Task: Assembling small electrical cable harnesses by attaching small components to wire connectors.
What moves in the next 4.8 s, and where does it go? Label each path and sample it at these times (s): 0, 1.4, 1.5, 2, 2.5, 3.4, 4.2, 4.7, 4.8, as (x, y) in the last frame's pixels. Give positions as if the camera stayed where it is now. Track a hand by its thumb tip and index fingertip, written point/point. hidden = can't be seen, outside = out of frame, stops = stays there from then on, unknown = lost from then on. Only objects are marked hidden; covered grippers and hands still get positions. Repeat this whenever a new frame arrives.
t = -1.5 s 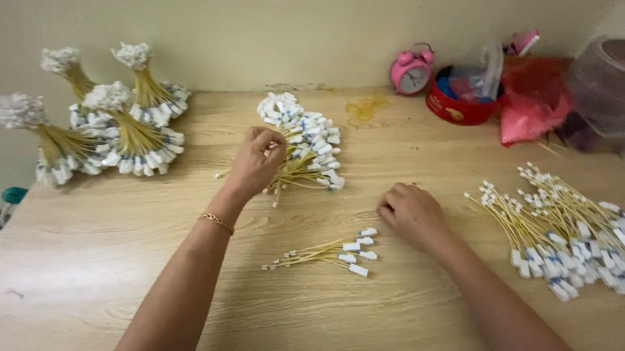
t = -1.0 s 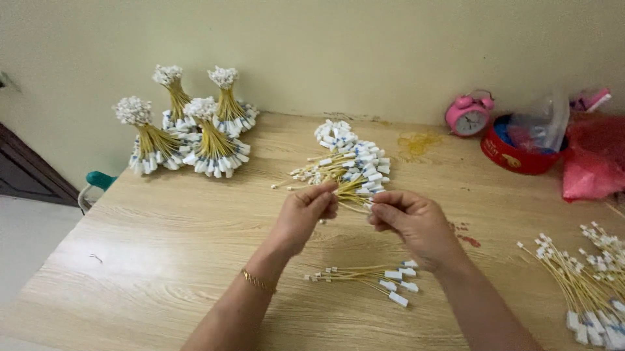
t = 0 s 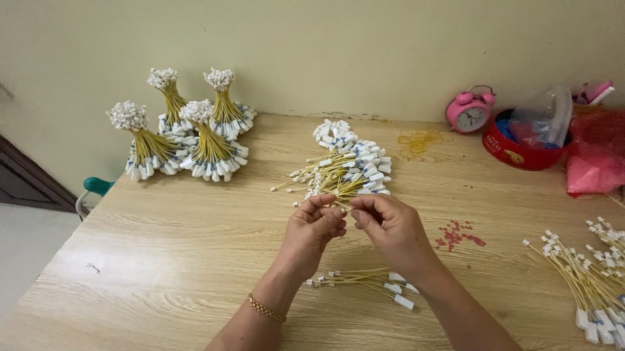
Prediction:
yellow wire with white connectors: (349, 213) (361, 234) (359, 235) (385, 252) (350, 257) stops
yellow wire with white connectors: hidden (293, 182) (293, 182) (300, 183) (279, 158) (358, 210) (339, 213) stops
left hand: (337, 212)/(333, 199) (346, 229)/(343, 209) (345, 234)/(343, 214) (286, 191)/(283, 179) (265, 166)/(265, 168) (332, 210)/(335, 206) (329, 215)/(332, 210) (323, 209)/(327, 211) (323, 209)/(328, 210)
right hand: (356, 214)/(352, 204) (363, 235)/(357, 231) (360, 238)/(357, 236) (357, 261)/(351, 253) (484, 268)/(484, 259) (469, 263)/(473, 266) (351, 215)/(344, 214) (346, 218)/(343, 212) (344, 219)/(343, 212)

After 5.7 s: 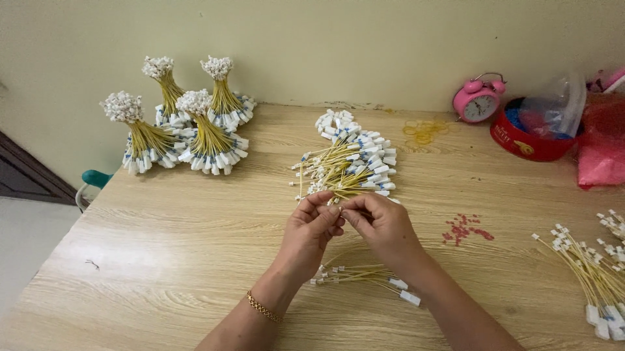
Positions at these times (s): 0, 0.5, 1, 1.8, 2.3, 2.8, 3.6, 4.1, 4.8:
yellow wire with white connectors: (346, 209) (348, 216) (383, 244) (372, 263) (372, 263) (372, 263) (372, 263) hidden hidden
yellow wire with white connectors: hidden hidden hidden (260, 172) (325, 192) (358, 208) (366, 206) (364, 203) (347, 205)
left hand: (334, 209)/(332, 196) (333, 211)/(331, 193) (313, 215)/(313, 204) (247, 174)/(244, 174) (301, 181)/(299, 180) (328, 197)/(330, 195) (334, 209)/(338, 207) stops
right hand: (346, 213)/(344, 209) (349, 217)/(343, 213) (339, 238)/(336, 233) (464, 233)/(461, 226) (488, 264)/(473, 257) (469, 259)/(467, 251) (472, 258)/(472, 252) (423, 232)/(426, 233) (355, 210)/(350, 203)

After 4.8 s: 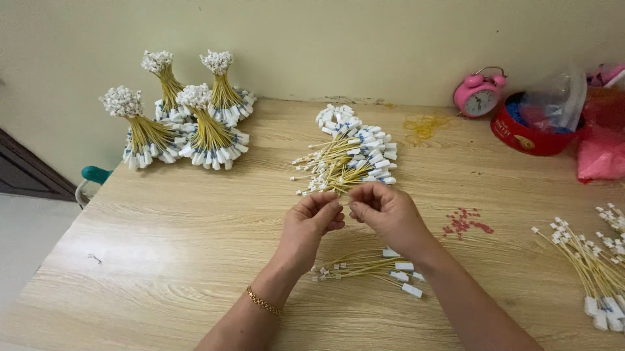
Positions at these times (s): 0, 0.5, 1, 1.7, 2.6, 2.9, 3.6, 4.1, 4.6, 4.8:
yellow wire with white connectors: (346, 200) (351, 208) (351, 210) (350, 216) (369, 245) (369, 245) (369, 245) (369, 245) (369, 245) hidden
yellow wire with white connectors: hidden hidden hidden hidden hidden (350, 190) (363, 198) (363, 193) (346, 214) (343, 211)
left hand: (335, 204)/(337, 199) (338, 207)/(332, 189) (340, 210)/(336, 189) (340, 215)/(335, 189) (334, 191)/(332, 183) (334, 191)/(331, 186) (342, 212)/(343, 207) (338, 208)/(339, 204) (333, 208)/(333, 209) (327, 204)/(331, 206)
right hand: (354, 205)/(349, 198) (351, 208)/(350, 202) (348, 213)/(348, 210) (350, 216)/(344, 215) (450, 229)/(441, 220) (485, 231)/(483, 224) (462, 240)/(470, 244) (398, 206)/(396, 205) (359, 212)/(354, 207) (352, 214)/(346, 208)

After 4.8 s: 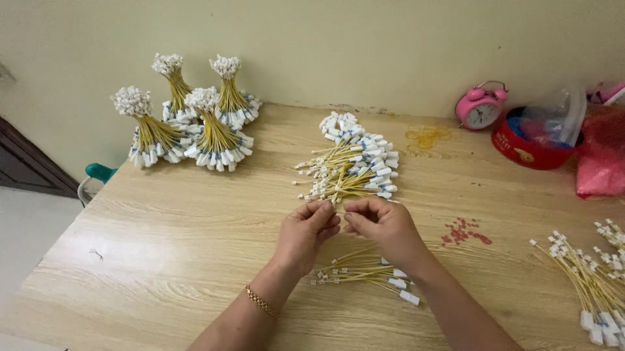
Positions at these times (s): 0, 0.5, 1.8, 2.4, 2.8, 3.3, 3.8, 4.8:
yellow wire with white connectors: (342, 214) (344, 208) (374, 230) (350, 254) (350, 254) (350, 254) (350, 254) hidden
yellow wire with white connectors: hidden hidden hidden hidden (340, 189) (348, 193) (346, 180) (351, 203)
left hand: (326, 206)/(330, 208) (330, 209)/(332, 201) (332, 214)/(333, 205) (309, 190)/(311, 183) (312, 189)/(315, 187) (321, 194)/(320, 191) (319, 174)/(317, 169) (337, 201)/(341, 193)
right hand: (350, 217)/(345, 211) (343, 218)/(343, 208) (342, 221)/(337, 217) (377, 245)/(372, 242) (468, 242)/(466, 233) (444, 248)/(444, 245) (449, 223)/(447, 224) (355, 207)/(351, 201)

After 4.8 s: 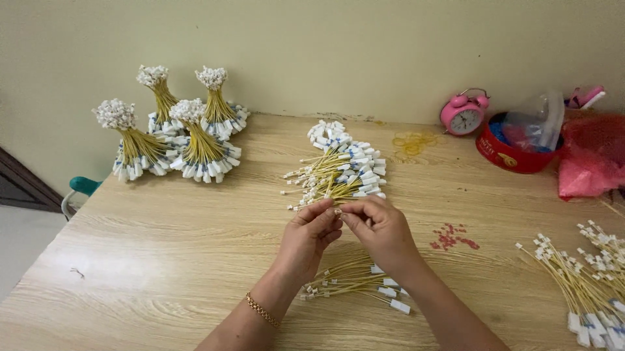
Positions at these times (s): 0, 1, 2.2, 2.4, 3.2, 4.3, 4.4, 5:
yellow wire with white connectors: (342, 214) (345, 216) (347, 221) (347, 221) (345, 228) (345, 258) stops
left hand: (328, 211)/(332, 203) (335, 216)/(336, 202) (334, 218)/(334, 201) (334, 219)/(333, 201) (334, 224)/(333, 204) (293, 203)/(289, 200) (294, 201)/(290, 199) (309, 203)/(306, 198)
right hand: (346, 217)/(342, 211) (344, 220)/(344, 215) (349, 224)/(345, 217) (350, 224)/(348, 219) (349, 229)/(344, 227) (448, 246)/(446, 241) (441, 248)/(442, 243) (437, 231)/(440, 235)

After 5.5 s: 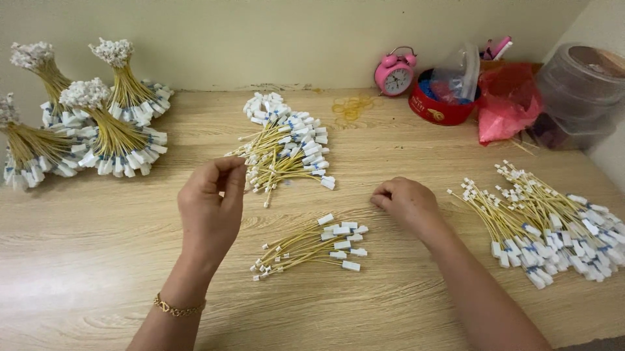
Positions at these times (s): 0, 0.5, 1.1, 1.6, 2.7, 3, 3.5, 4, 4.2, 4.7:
yellow wire with white connectors: (269, 170) (288, 169) (281, 180) (279, 185) (285, 190) (284, 190) (286, 191) (311, 211) (301, 240) (301, 240)
left hand: (243, 168)/(242, 164) (256, 174)/(259, 172) (262, 182)/(267, 176) (260, 181)/(264, 177) (272, 191)/(269, 175) (270, 192)/(268, 173) (271, 192)/(269, 173) (233, 152)/(235, 143) (234, 144)/(235, 131) (234, 149)/(235, 148)
right hand: (373, 200)/(376, 201) (347, 182)/(350, 182) (286, 176)/(283, 176) (280, 183)/(278, 177) (277, 192)/(275, 185) (277, 195)/(274, 191) (283, 192)/(278, 191) (285, 207)/(277, 202) (364, 180)/(358, 173) (394, 212)/(390, 209)

